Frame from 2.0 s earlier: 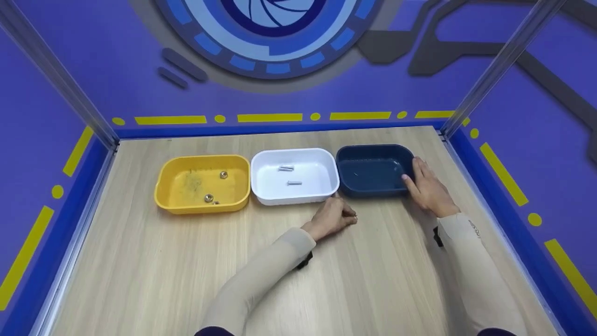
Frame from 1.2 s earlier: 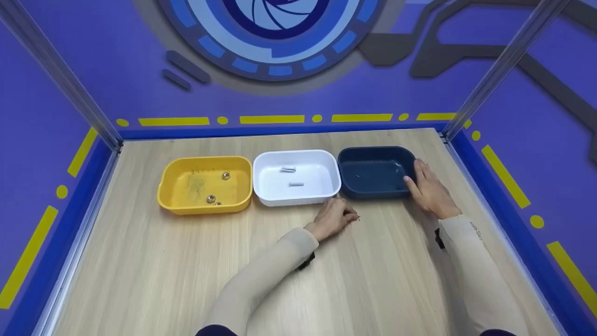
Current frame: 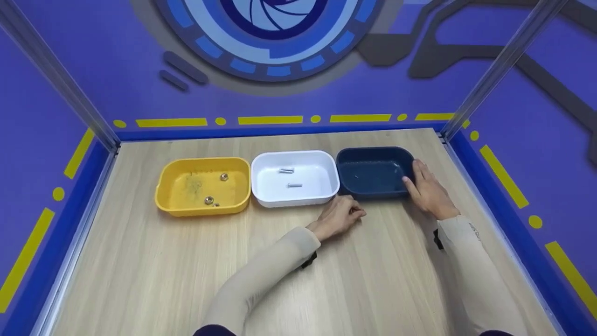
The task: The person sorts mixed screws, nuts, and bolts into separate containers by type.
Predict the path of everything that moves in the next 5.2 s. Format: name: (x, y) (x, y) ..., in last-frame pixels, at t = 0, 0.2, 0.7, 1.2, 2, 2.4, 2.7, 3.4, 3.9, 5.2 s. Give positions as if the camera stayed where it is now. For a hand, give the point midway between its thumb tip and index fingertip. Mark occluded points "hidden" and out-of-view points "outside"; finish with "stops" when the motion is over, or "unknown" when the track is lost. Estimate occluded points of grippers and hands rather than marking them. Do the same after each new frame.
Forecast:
tiny dark screw: (364, 214) (365, 208) (374, 186) (373, 165) (375, 167) (374, 165) (374, 165) hidden hidden (353, 176)
left hand: (367, 216) (369, 211) (377, 189) (376, 168) (377, 169) (376, 169) (376, 167) (372, 171) (377, 184) (364, 220)

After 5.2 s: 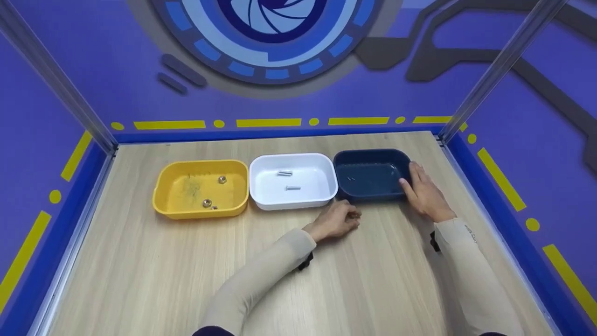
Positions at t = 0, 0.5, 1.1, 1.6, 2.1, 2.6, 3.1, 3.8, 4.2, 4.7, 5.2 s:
tiny dark screw: hidden hidden (358, 223) (359, 223) (365, 222) (373, 215) (375, 206) (380, 191) (382, 179) (374, 169) (368, 167)
left hand: (362, 222) (360, 223) (361, 224) (362, 226) (368, 225) (376, 218) (378, 209) (383, 193) (384, 182) (376, 172) (371, 169)

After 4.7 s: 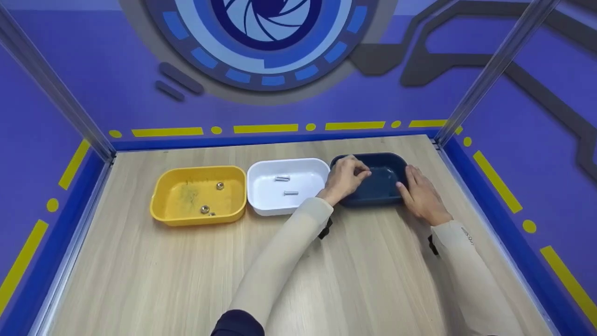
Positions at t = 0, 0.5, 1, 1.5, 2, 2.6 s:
left hand: (373, 176) (368, 173) (369, 173) (367, 175) (368, 181) (361, 197)

